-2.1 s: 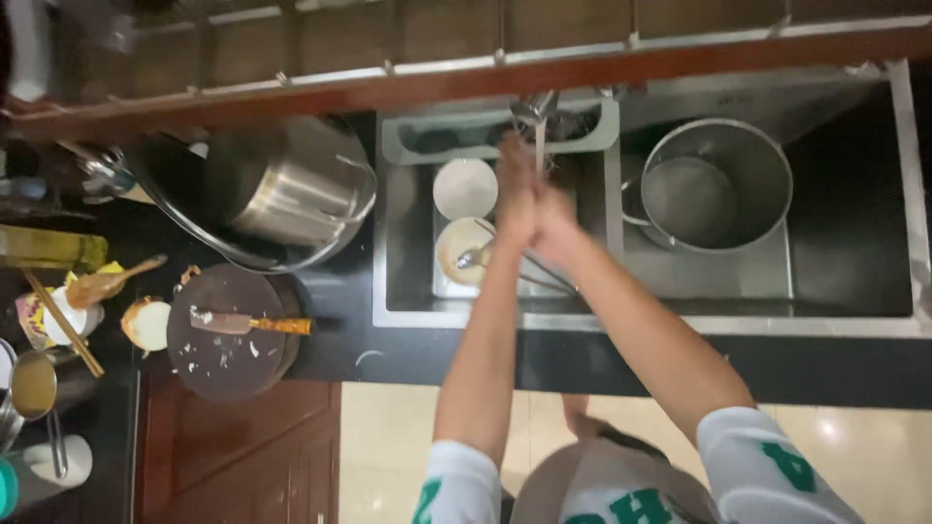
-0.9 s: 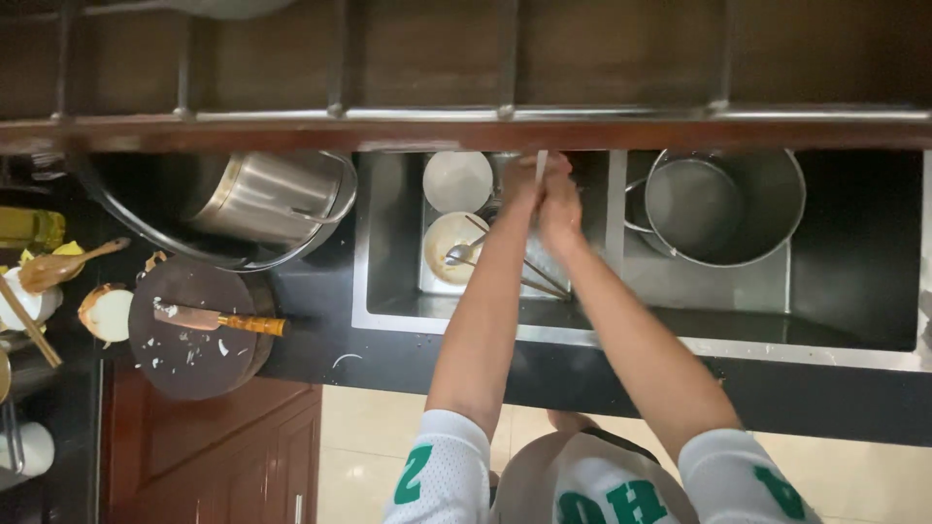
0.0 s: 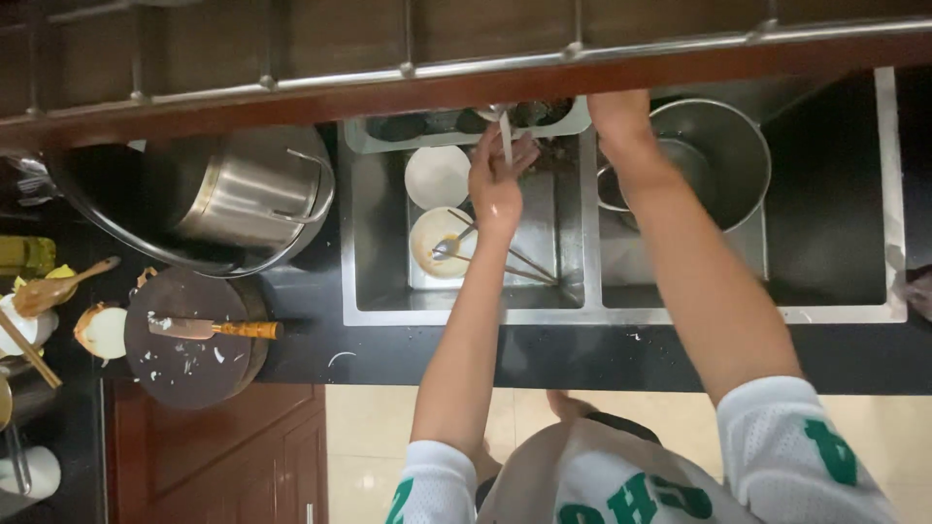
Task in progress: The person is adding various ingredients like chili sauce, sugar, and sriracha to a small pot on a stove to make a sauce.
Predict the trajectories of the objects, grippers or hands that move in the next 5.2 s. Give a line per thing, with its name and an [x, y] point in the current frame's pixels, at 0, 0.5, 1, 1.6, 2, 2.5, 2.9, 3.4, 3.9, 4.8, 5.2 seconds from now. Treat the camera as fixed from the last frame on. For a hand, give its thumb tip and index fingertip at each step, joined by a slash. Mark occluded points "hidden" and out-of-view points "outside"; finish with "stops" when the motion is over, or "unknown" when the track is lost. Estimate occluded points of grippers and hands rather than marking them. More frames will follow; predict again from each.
left hand: [502, 150]/[500, 129] [528, 137]/[502, 110] [523, 186]/[520, 145] [571, 177]/[574, 158] [571, 181]/[574, 164] [550, 141]/[546, 114] [600, 173]/[567, 87] [554, 170]/[520, 129] [486, 126]/[476, 99] [529, 175]/[518, 154] [542, 152]/[548, 141]
right hand: [585, 63]/[577, 68] [604, 166]/[565, 156] outside [677, 48]/[653, 42] outside outside [572, 145]/[539, 120] [559, 135]/[523, 116] [534, 167]/[501, 156] [526, 115]/[509, 130] [515, 128]/[504, 135]

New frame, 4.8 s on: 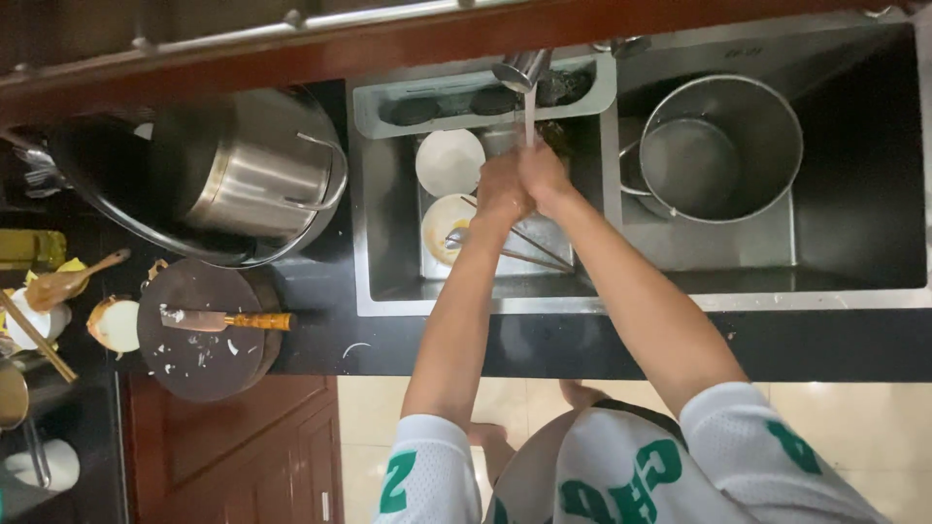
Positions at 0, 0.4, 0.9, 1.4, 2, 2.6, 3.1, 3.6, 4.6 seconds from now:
left hand: [535, 185]/[523, 163] [548, 162]/[554, 151] [535, 154]/[538, 155] [532, 152]/[526, 170] [521, 215]/[517, 197] [515, 179]/[519, 188] [520, 248]/[509, 225] [524, 298]/[508, 253] [450, 509]/[437, 515]
right hand: [530, 125]/[513, 139] [519, 138]/[508, 145] [502, 232]/[504, 177] [505, 169]/[515, 153] [519, 171]/[519, 166] [603, 102]/[609, 97] [605, 223]/[603, 204] [800, 232]/[777, 196] [495, 315]/[518, 294]

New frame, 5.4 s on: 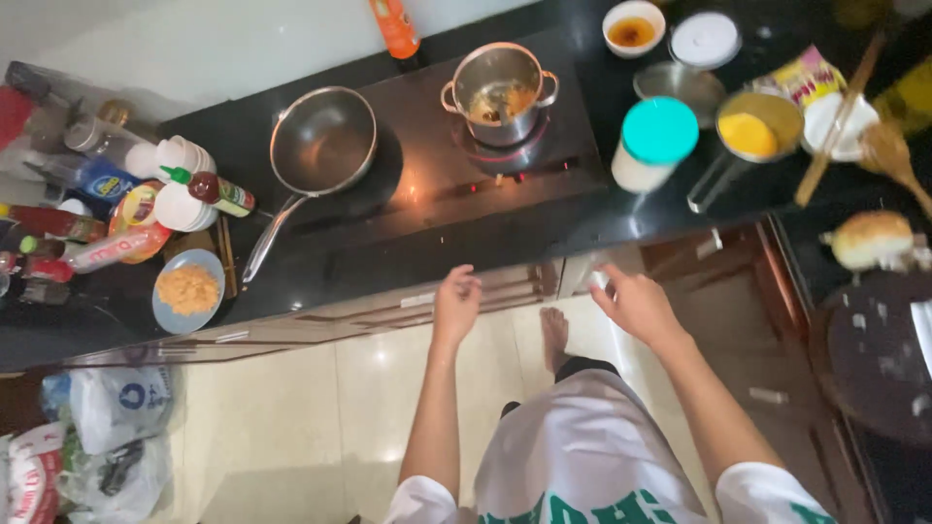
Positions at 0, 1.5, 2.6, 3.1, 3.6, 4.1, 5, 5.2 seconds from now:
clear plastic sugar jar: [645, 157] [588, 161] [507, 195] [504, 212] [483, 171] [499, 209] [475, 202] [461, 195]
teal jar lid: [660, 130] [606, 109] [519, 156] [511, 168] [492, 117] [493, 147] [602, 107] [596, 136]
left hand: [481, 287]/[478, 275] [566, 191]/[557, 177] [480, 186]/[521, 190] [491, 196]/[522, 204] [445, 168]/[489, 168] [478, 176]/[518, 201] [435, 171]/[474, 177] [417, 170]/[452, 169]
right hand: [599, 290]/[606, 279] [588, 141]/[615, 93] [538, 220]/[500, 157] [549, 222]/[481, 187] [531, 195]/[475, 147] [536, 238]/[491, 215] [593, 146]/[635, 96] [586, 163]/[634, 138]

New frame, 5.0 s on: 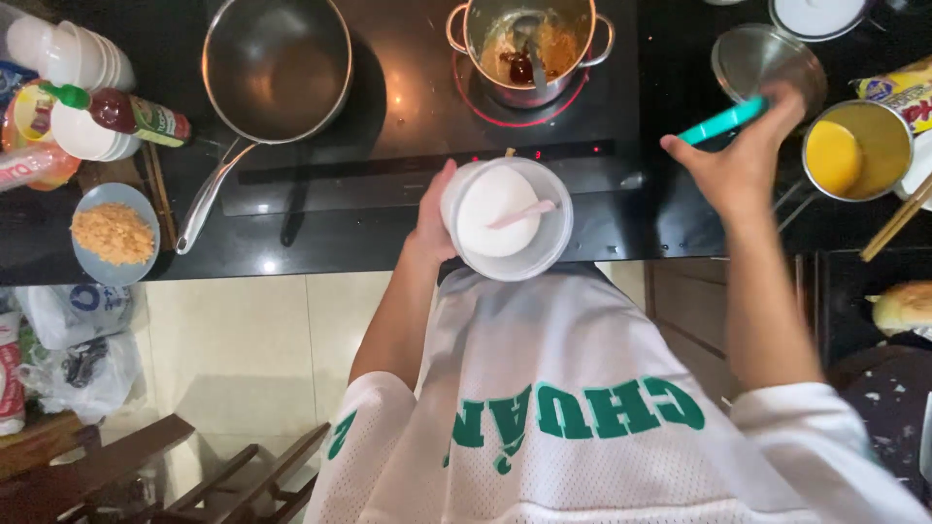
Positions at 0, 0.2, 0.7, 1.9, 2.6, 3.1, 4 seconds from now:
clear plastic sugar jar: [502, 215] [485, 204] [439, 208] [440, 167] [453, 140] [458, 133] [460, 131]
teal jar lid: [722, 122] [685, 140] [669, 120] stops
pink plastic spoon: [521, 215] [521, 215] [521, 215] [471, 173] [491, 154] [501, 146] [505, 145]
left hand: [450, 159]/[503, 170] [425, 153]/[473, 154] [378, 159]/[428, 159] [376, 109]/[431, 134] [388, 89]/[449, 118] [392, 86]/[454, 115] [397, 86]/[455, 120]
right hand: [674, 146]/[762, 90] [651, 154]/[725, 131] [614, 325]/[608, 325] [495, 187]/[503, 183] [529, 170]/[529, 178] [534, 160]/[534, 167] [531, 158]/[536, 160]

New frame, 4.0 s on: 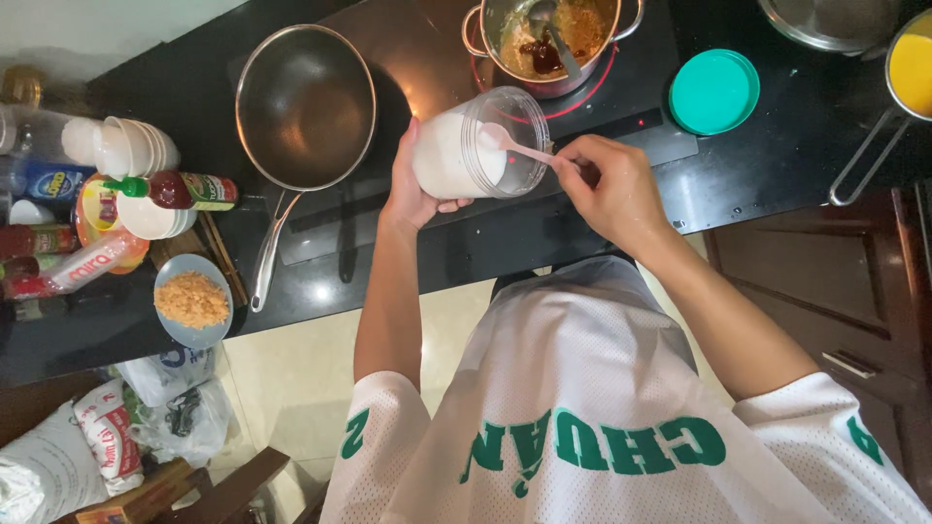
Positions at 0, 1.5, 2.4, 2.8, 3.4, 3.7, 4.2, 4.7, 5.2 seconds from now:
clear plastic sugar jar: [478, 147] [465, 147] [466, 182] [495, 218] [541, 233] [568, 237] [599, 214] [560, 244] [528, 248]
teal jar lid: [714, 92] [714, 92] [714, 92] [714, 92] [704, 87] [705, 70] [734, 164] [622, 257] [576, 250]
pink plastic spoon: [524, 150] [551, 93] [564, 66] [506, 221] [544, 232] [544, 232] hidden hidden hidden
left hand: [408, 117]/[470, 137] [397, 130]/[460, 142] [400, 177]/[462, 183] [441, 193]/[503, 216] [478, 215]/[534, 215] [500, 225]/[558, 216] [530, 185]/[600, 194] [503, 189]/[567, 217] [481, 203]/[539, 225]
right hand: [557, 163]/[563, 164] [599, 106]/[595, 116] [603, 97]/[608, 100] [535, 233]/[531, 223] [660, 115]/[711, 52] [653, 114]/[695, 20] [704, 214]/[770, 107] [608, 305]/[584, 190] [551, 285]/[608, 178]

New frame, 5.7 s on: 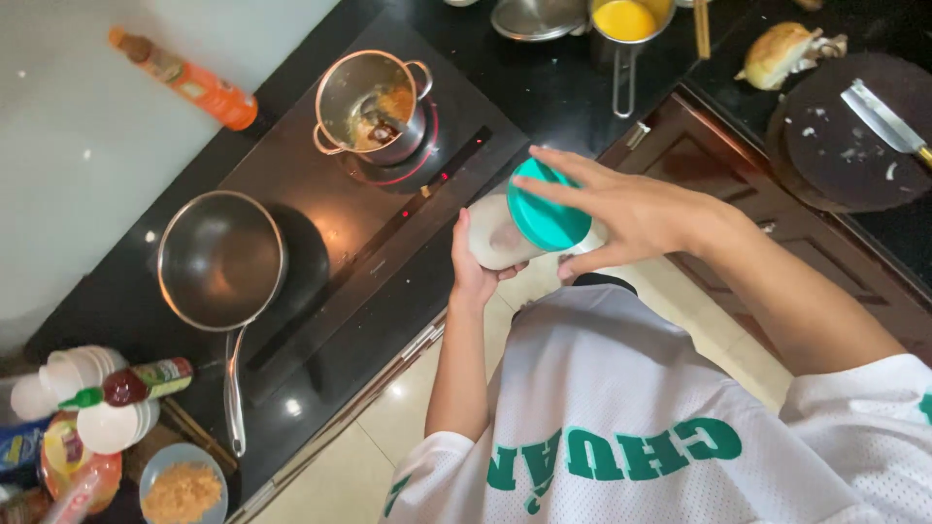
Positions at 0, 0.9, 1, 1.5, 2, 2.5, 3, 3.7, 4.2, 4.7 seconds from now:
clear plastic sugar jar: [513, 227] [908, 41] outside outside outside hidden hidden hidden hidden hidden
teal jar lid: [549, 204] outside outside outside outside hidden hidden hidden hidden hidden
sriracha bottle with green cap: [137, 384] [137, 384] [137, 384] [137, 384] [137, 384] [137, 384] [137, 384] [137, 384] [188, 298] [237, 233]
left hand: [458, 209]/[514, 211] [769, 57]/[816, 72] [839, 6]/[899, 31] [764, 69]/[762, 71] [879, 88]/[873, 87] outside [733, 232]/[721, 214] [234, 288]/[194, 304] [203, 280]/[169, 297] [274, 227]/[228, 219]
right hand: [554, 252]/[525, 158] outside outside outside outside outside unknown

